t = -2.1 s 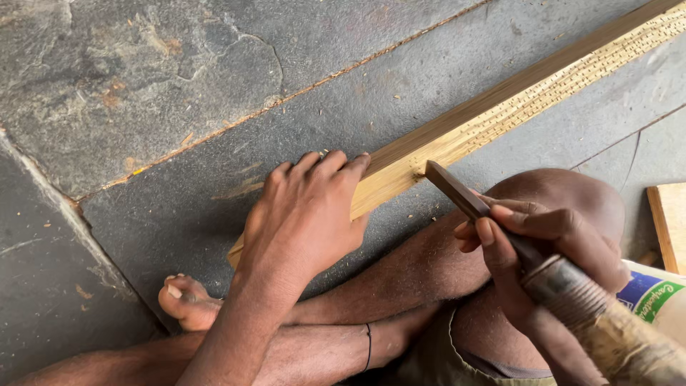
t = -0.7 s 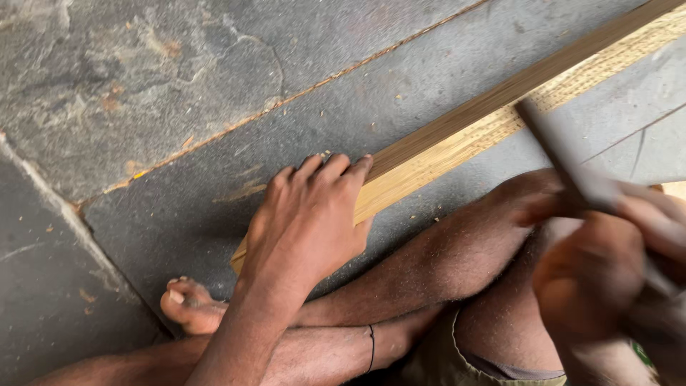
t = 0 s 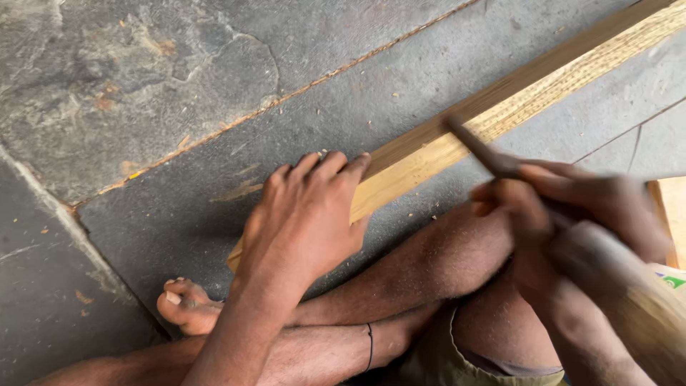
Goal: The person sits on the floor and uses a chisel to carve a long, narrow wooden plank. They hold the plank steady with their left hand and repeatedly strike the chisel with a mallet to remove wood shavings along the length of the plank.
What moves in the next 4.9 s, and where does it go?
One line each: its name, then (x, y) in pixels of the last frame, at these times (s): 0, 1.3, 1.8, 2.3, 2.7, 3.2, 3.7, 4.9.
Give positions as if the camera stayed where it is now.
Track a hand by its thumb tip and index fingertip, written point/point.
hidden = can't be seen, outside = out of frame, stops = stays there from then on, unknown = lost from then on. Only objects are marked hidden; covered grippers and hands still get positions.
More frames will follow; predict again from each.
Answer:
long narrow wooden plank: (504, 106) (505, 106) (509, 108) (511, 111) (509, 110) (513, 106) stops
chisel with wooden handle: hidden hidden hidden hidden hidden (638, 276) (615, 274) (648, 289)

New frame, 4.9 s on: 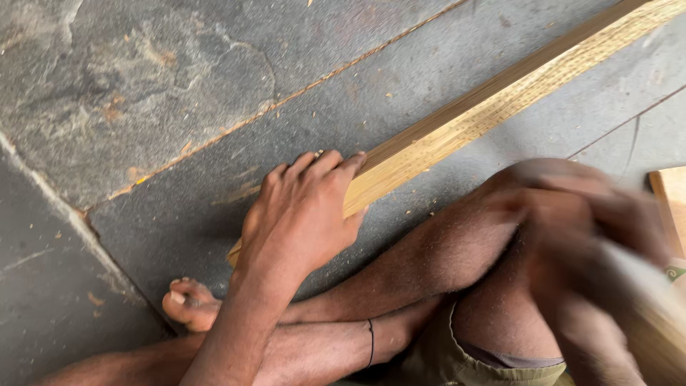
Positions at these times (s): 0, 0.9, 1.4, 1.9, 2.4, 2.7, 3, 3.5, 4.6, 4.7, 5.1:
chisel with wooden handle: (622, 277) (571, 246) (614, 265) (643, 274) (562, 242) (643, 265) (644, 257) (565, 237) (615, 265) (582, 244) (581, 238)
right hand: (525, 181)/(539, 188) (504, 187)/(521, 186) (545, 181)/(561, 181) (553, 178)/(553, 162) (491, 189)/(501, 185) (530, 185)/(538, 178) (549, 179)/(552, 164) (505, 193)/(509, 168) (524, 186)/(532, 190) (514, 180)/(528, 188) (514, 178)/(530, 185)

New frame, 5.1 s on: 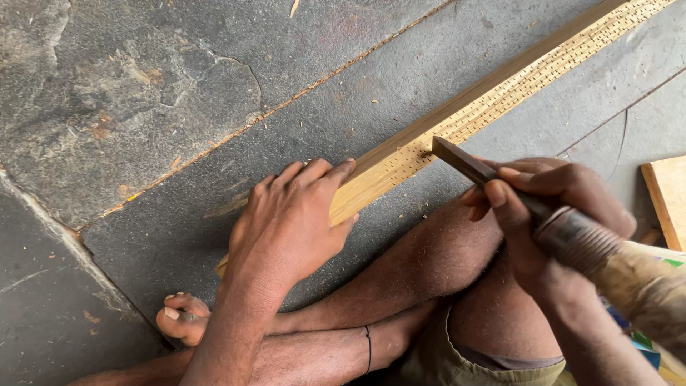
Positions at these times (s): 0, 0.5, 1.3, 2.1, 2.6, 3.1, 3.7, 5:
long narrow wooden plank: (486, 102) (485, 94) (486, 101) (493, 99) (493, 101) (494, 100) (489, 103) (509, 88)
chisel with wooden handle: (568, 236) (614, 246) (643, 259) (671, 266) (567, 225) (581, 225) (668, 279) (655, 265)
left hand: (349, 223)/(346, 163) (347, 224)/(343, 162) (348, 222)/(345, 160) (350, 220)/(345, 163) (351, 222)/(347, 162) (349, 220)/(347, 160) (370, 207)/(369, 136) (395, 176)/(392, 143)
right hand: (498, 177)/(516, 184) (512, 177)/(532, 183) (546, 178)/(546, 176) (561, 162)/(576, 162) (504, 164)/(518, 160) (514, 170)/(527, 167) (577, 198)/(587, 181) (574, 176)/(575, 168)

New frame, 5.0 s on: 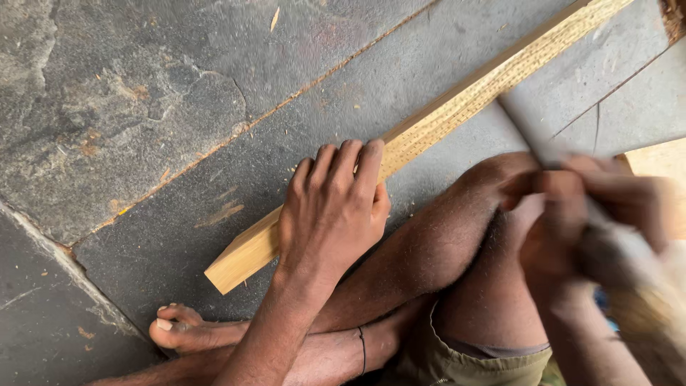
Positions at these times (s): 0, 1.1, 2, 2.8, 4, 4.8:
long narrow wooden plank: (477, 93) (552, 110) (593, 177) (503, 104) (453, 128) (448, 132)
chisel with wooden handle: (616, 252) (563, 298) (538, 256) (528, 307) (460, 307) (498, 331)
left hand: (377, 180)/(372, 149) (401, 212)/(388, 158) (334, 315)/(331, 302) (203, 209)/(251, 227) (196, 225)/(252, 250) (196, 224)/(250, 250)
right hand: (539, 172)/(541, 164) (529, 242)/(533, 226) (526, 215)/(521, 209) (484, 247)/(496, 242) (411, 271)/(417, 266) (416, 269)/(426, 267)

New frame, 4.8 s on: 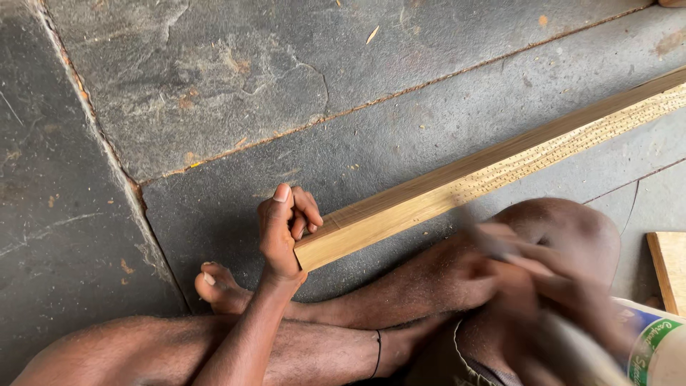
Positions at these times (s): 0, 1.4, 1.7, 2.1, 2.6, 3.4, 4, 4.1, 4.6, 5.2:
chisel with wooden handle: (555, 330) (511, 289) (556, 325) (519, 310) (535, 308) (535, 301) (555, 308) (526, 287) (541, 284) (555, 297)
right hand: (480, 265)/(492, 265) (485, 262)/(492, 256) (485, 259)/(493, 250) (478, 248)/(484, 237) (496, 268)/(485, 252) (499, 248)/(512, 244) (473, 260)/(472, 244) (461, 234)/(467, 230) (500, 226)/(508, 231) (488, 239)/(502, 239)

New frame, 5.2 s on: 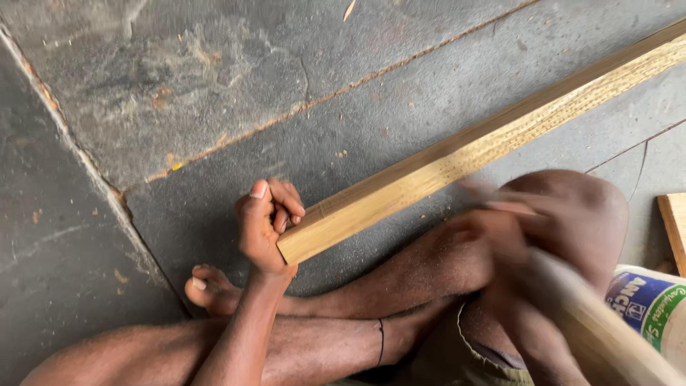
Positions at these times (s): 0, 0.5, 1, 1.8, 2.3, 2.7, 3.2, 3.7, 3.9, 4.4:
chisel with wooden handle: (552, 281) (534, 272) (580, 282) (592, 284) (609, 298) (585, 283) (535, 257) (565, 260) (544, 262) (545, 270)
right hand: (478, 221)/(494, 220) (469, 213)/(479, 212) (514, 232)/(524, 226) (526, 223)/(535, 211) (489, 210)/(500, 210) (501, 207)/(517, 206) (473, 201)/(482, 204) (506, 203)/(529, 197) (496, 212)/(514, 206) (487, 205)/(498, 201)

